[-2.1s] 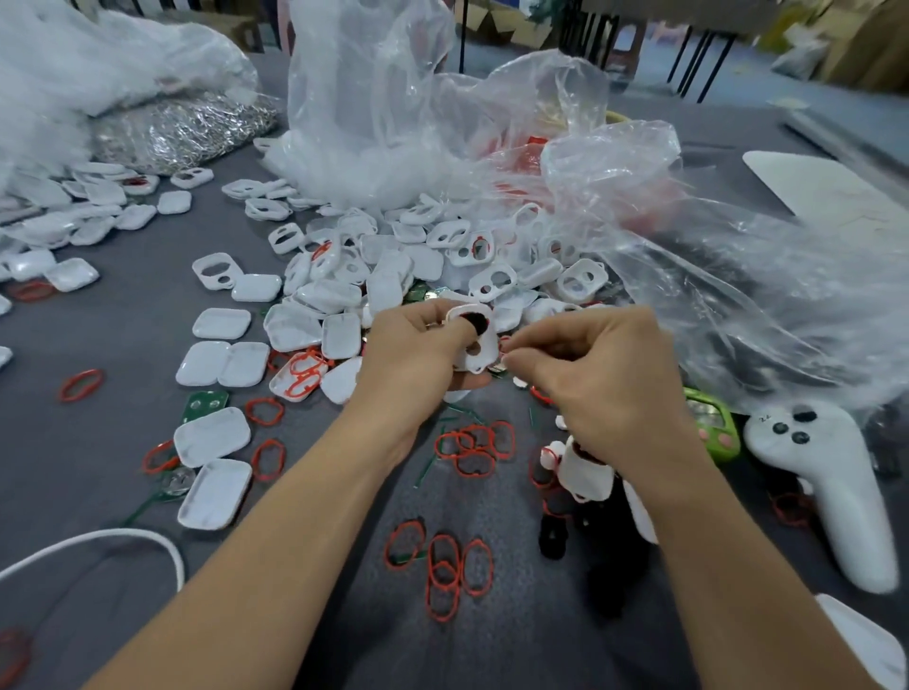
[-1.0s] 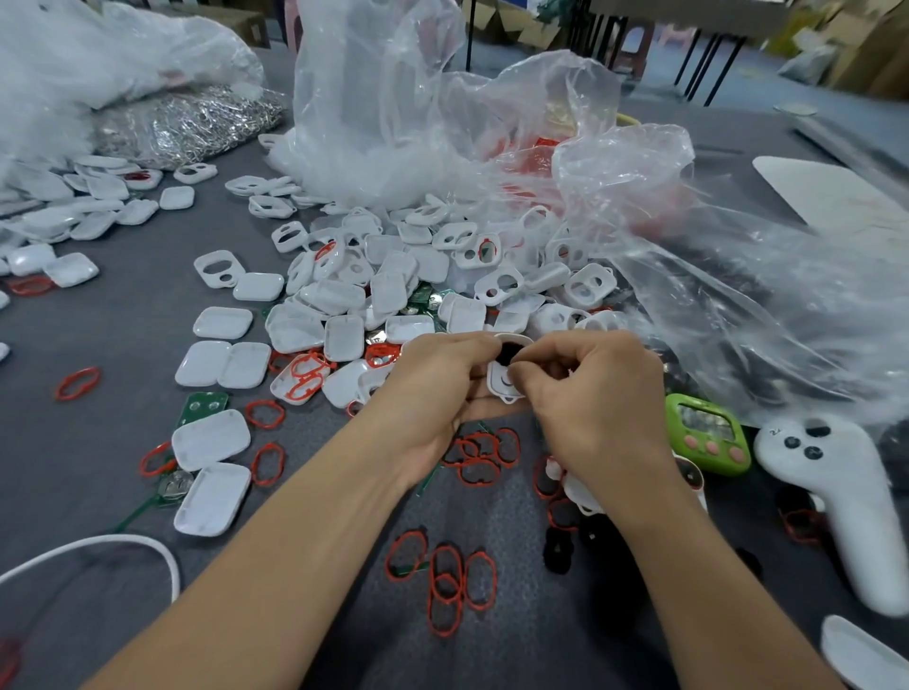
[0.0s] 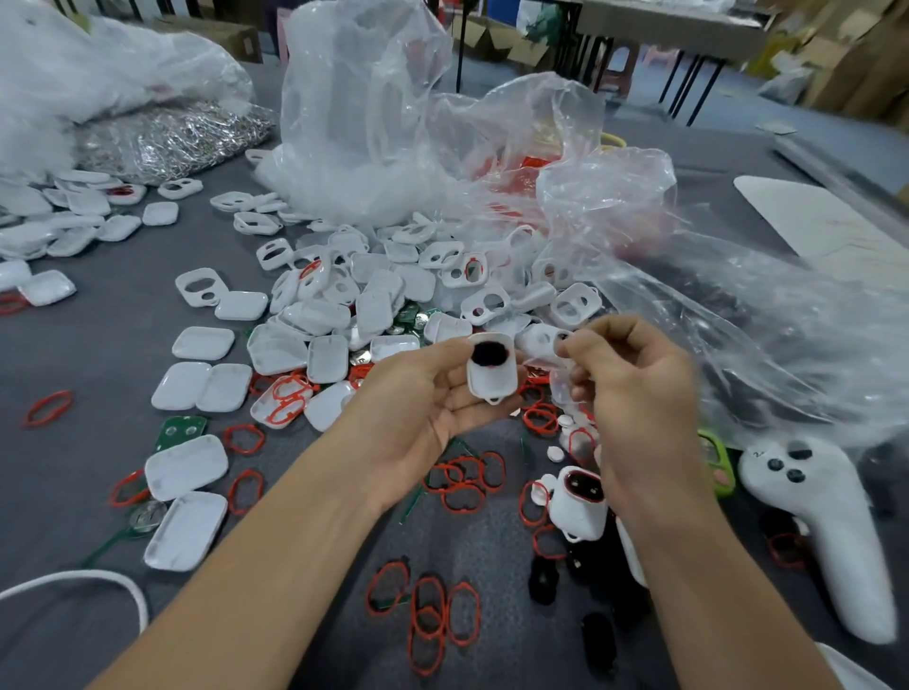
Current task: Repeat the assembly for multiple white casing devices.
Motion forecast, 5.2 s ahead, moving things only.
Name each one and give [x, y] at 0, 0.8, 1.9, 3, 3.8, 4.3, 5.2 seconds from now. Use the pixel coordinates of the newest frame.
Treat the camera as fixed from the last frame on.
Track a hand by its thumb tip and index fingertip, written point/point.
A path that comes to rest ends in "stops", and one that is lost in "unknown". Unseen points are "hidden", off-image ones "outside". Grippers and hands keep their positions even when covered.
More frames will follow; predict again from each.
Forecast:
white casing front with black window: [491, 367] [438, 360] [445, 361] [493, 391] [463, 377] [453, 380] [483, 404]
translucent silicone pad: hidden hidden [512, 337] [493, 386] [463, 373] [453, 376] [483, 399]
left hand: [488, 349]/[506, 353] [442, 346]/[463, 346] [452, 347]/[466, 338] [463, 323]/[511, 361] [468, 382]/[496, 353] [464, 388]/[481, 358] [493, 401]/[514, 385]
right hand: [570, 337]/[571, 344] [565, 339]/[544, 338] [516, 353]/[530, 329] [481, 367]/[481, 352] [550, 346]/[535, 338] [594, 352]/[559, 353] [667, 329]/[644, 334]

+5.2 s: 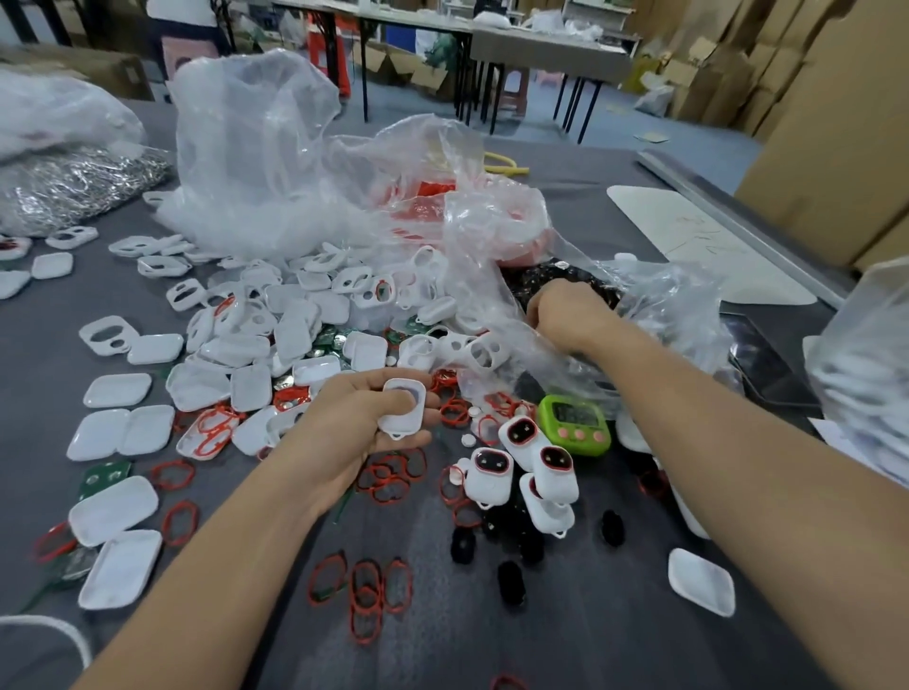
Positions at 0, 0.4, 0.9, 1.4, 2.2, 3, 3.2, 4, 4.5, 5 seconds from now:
white casing front with black window: [402, 407] [407, 405] [368, 391] [347, 376] [360, 384] [393, 405] [391, 408] [393, 410] [394, 410] [389, 399]
translucent silicone pad: [402, 403] [407, 401] [368, 387] [346, 372] [360, 380] [388, 406] [386, 409] hidden hidden hidden
green circuit board: hidden hidden hidden hidden [414, 324] [400, 392] [399, 401] [392, 407] [394, 408] [388, 395]
left hand: [411, 403]/[427, 386] [383, 356]/[429, 379] [367, 367]/[390, 363] [353, 355]/[375, 346] [360, 357]/[380, 356] [367, 340]/[416, 373] [368, 342]/[417, 375] [374, 345]/[424, 381] [375, 344]/[425, 383] [396, 401]/[417, 376]
right hand: [551, 322]/[536, 329] [551, 322]/[527, 326] [420, 333]/[395, 336] [434, 322]/[423, 315] [422, 335]/[421, 324] [413, 376]/[400, 368] [411, 383]/[401, 377] [405, 383]/[392, 382] [402, 391]/[393, 384] [423, 361]/[409, 360]

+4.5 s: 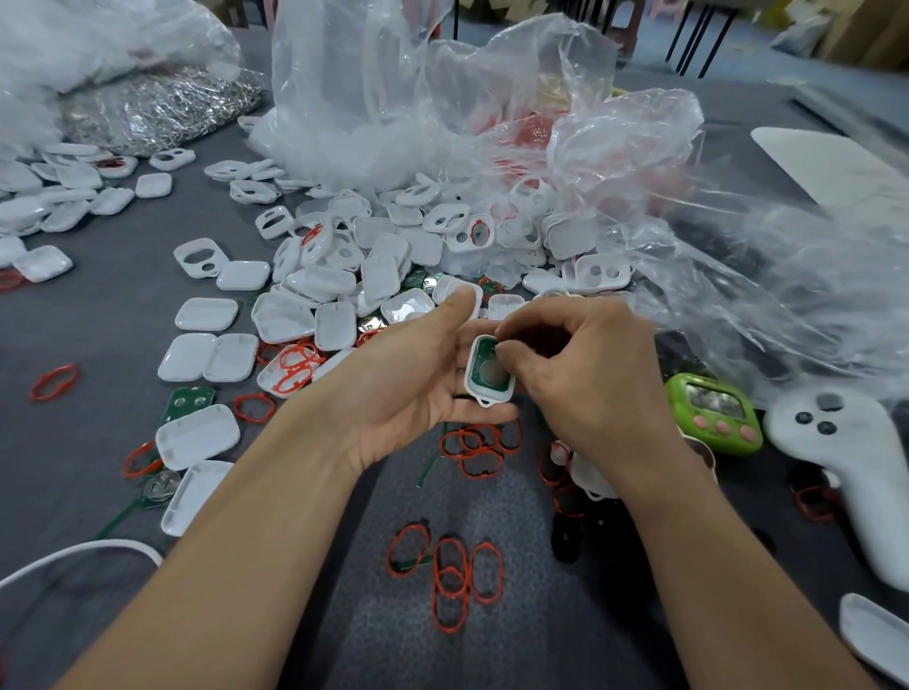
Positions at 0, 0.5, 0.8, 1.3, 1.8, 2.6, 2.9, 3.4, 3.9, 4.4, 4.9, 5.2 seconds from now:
white casing front with black window: [490, 370] [482, 356] [480, 349] [490, 360] [479, 356] [441, 325] [422, 314] [416, 310] [429, 316] [436, 322] [433, 320] [446, 329]
green circuit board: [490, 367] [482, 352] [480, 345] [490, 356] [479, 352] [442, 322] [422, 311] [416, 307] [427, 313] [436, 319] [433, 317] [446, 326]
white back cover: hidden hidden hidden hidden hidden [505, 312] [505, 312] [501, 328] [506, 349] [505, 345] [530, 289] [518, 316]
white casing front with two holes: hidden hidden hidden hidden hidden [540, 316] hidden hidden hidden [562, 323] [512, 348] [512, 348]
left hand: [475, 289]/[527, 343] [490, 359]/[518, 334] [488, 349]/[511, 325] [504, 363]/[535, 336] [475, 353]/[518, 334] [447, 324]/[479, 301] [423, 297]/[449, 285] [419, 299]/[447, 282] [426, 287]/[454, 287] [440, 294]/[475, 290] [436, 295]/[466, 291] [447, 301]/[481, 299]
right hand: [501, 348]/[493, 339] [528, 316]/[513, 312] [502, 334]/[495, 315] [505, 343]/[495, 311] [487, 356]/[475, 325] [560, 307]/[547, 284] [526, 313]/[504, 288] [503, 319]/[482, 302] [521, 363]/[502, 348] [524, 341]/[517, 334] [546, 302]/[544, 294] [542, 299]/[524, 304]

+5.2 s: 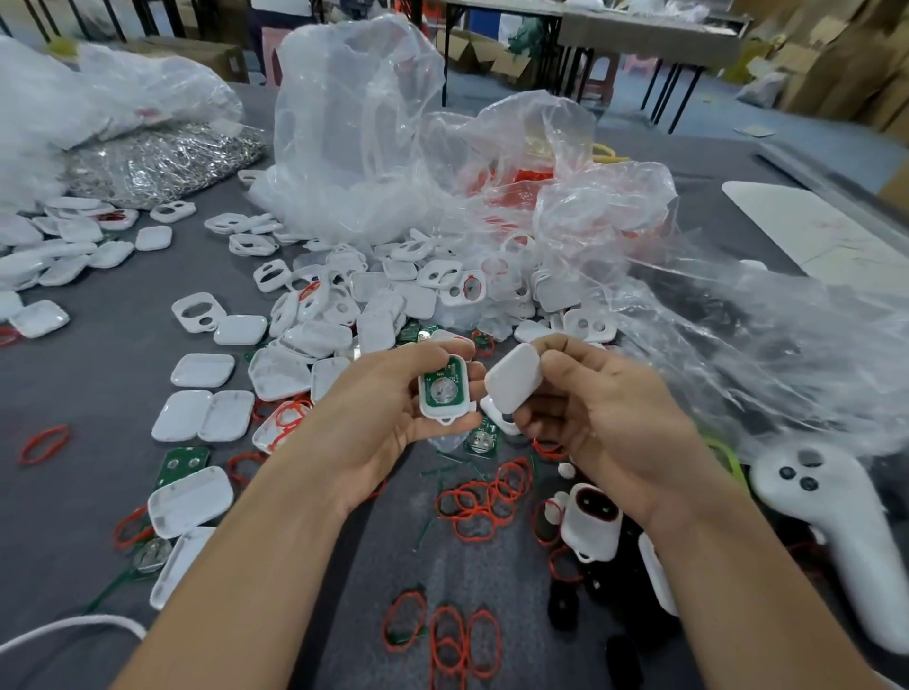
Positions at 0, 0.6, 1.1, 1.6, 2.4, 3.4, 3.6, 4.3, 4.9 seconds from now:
white casing front with black window: [443, 388] [449, 394] [452, 398] [461, 407] [482, 422] [491, 394] [489, 393] [489, 381] [499, 375]
green circuit board: [443, 386] [449, 392] [453, 395] [461, 403] hidden hidden hidden hidden hidden
white back cover: [513, 377] [555, 353] [525, 353] [504, 392] [482, 418] [492, 388] [490, 387] [490, 375] [501, 368]
left hand: [444, 359]/[477, 361] [447, 365]/[477, 364] [453, 375]/[484, 369] [454, 349]/[499, 381] [481, 410]/[515, 397] [481, 379]/[502, 355] [475, 376]/[490, 356] [485, 407]/[492, 342] [501, 376]/[514, 361]
right hand: [536, 359]/[519, 365] [540, 353]/[530, 360] [536, 345]/[524, 355] [525, 360]/[523, 370] [488, 370]/[485, 380] [503, 365]/[493, 364] [504, 359]/[492, 363] [489, 403]/[486, 356] [492, 402]/[475, 373]

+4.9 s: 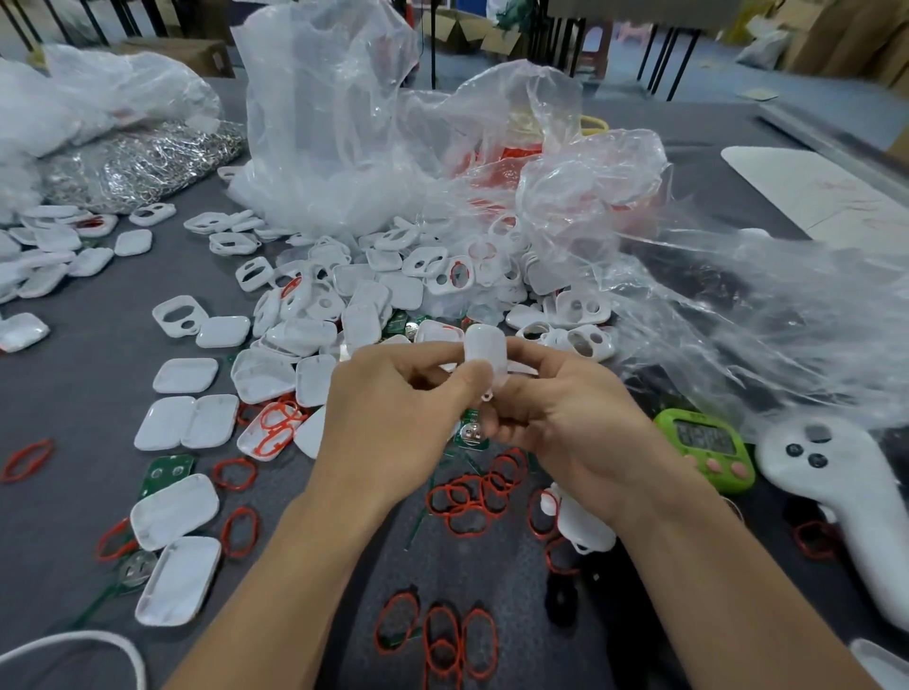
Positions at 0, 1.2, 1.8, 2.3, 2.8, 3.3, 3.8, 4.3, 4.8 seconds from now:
white casing front with black window: [486, 363] [461, 370] [477, 356] [463, 346] [489, 369] [483, 379] [496, 377] [635, 505] [635, 505]
white back cover: [486, 356] [460, 362] [474, 350] [461, 342] hidden hidden hidden hidden hidden
left hand: [486, 364]/[499, 348] [478, 360]/[477, 332] [465, 368]/[479, 323] [463, 356]/[484, 327] [481, 366]/[495, 328] [490, 352]/[485, 332] [441, 355]/[479, 336] [417, 379]/[390, 279] [384, 366]/[390, 306]
right hand: [481, 392]/[461, 362] [475, 358]/[480, 342] [482, 353]/[475, 350] [470, 347]/[458, 355] [489, 362]/[476, 346] [477, 400]/[457, 360] [496, 391]/[476, 347] [669, 428]/[639, 397] [483, 385]/[463, 368]

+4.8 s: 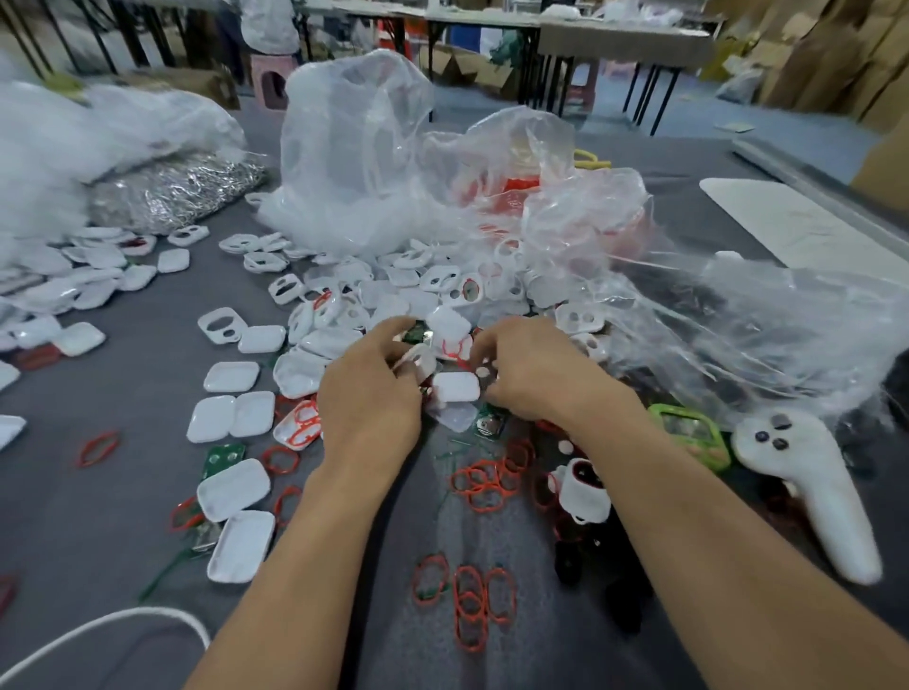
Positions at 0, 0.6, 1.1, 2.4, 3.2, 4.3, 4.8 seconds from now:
white casing front with two holes: [510, 383] [507, 375] [463, 358] [490, 377] [501, 397] [495, 382] [494, 378]
red oval ring: hidden hidden [537, 420] [491, 366] [505, 378] [491, 365] [489, 362]
left hand: [409, 367]/[415, 315] [505, 391]/[529, 339] [463, 336]/[476, 345] [495, 378]/[506, 353] [495, 384]/[525, 379] [496, 380]/[505, 372] [494, 378]/[500, 374]
right hand: [493, 385]/[475, 370] [505, 357]/[495, 330] [552, 414]/[539, 405] [501, 365]/[483, 344] [507, 389]/[502, 350] [497, 356]/[487, 343] [501, 353]/[491, 339]

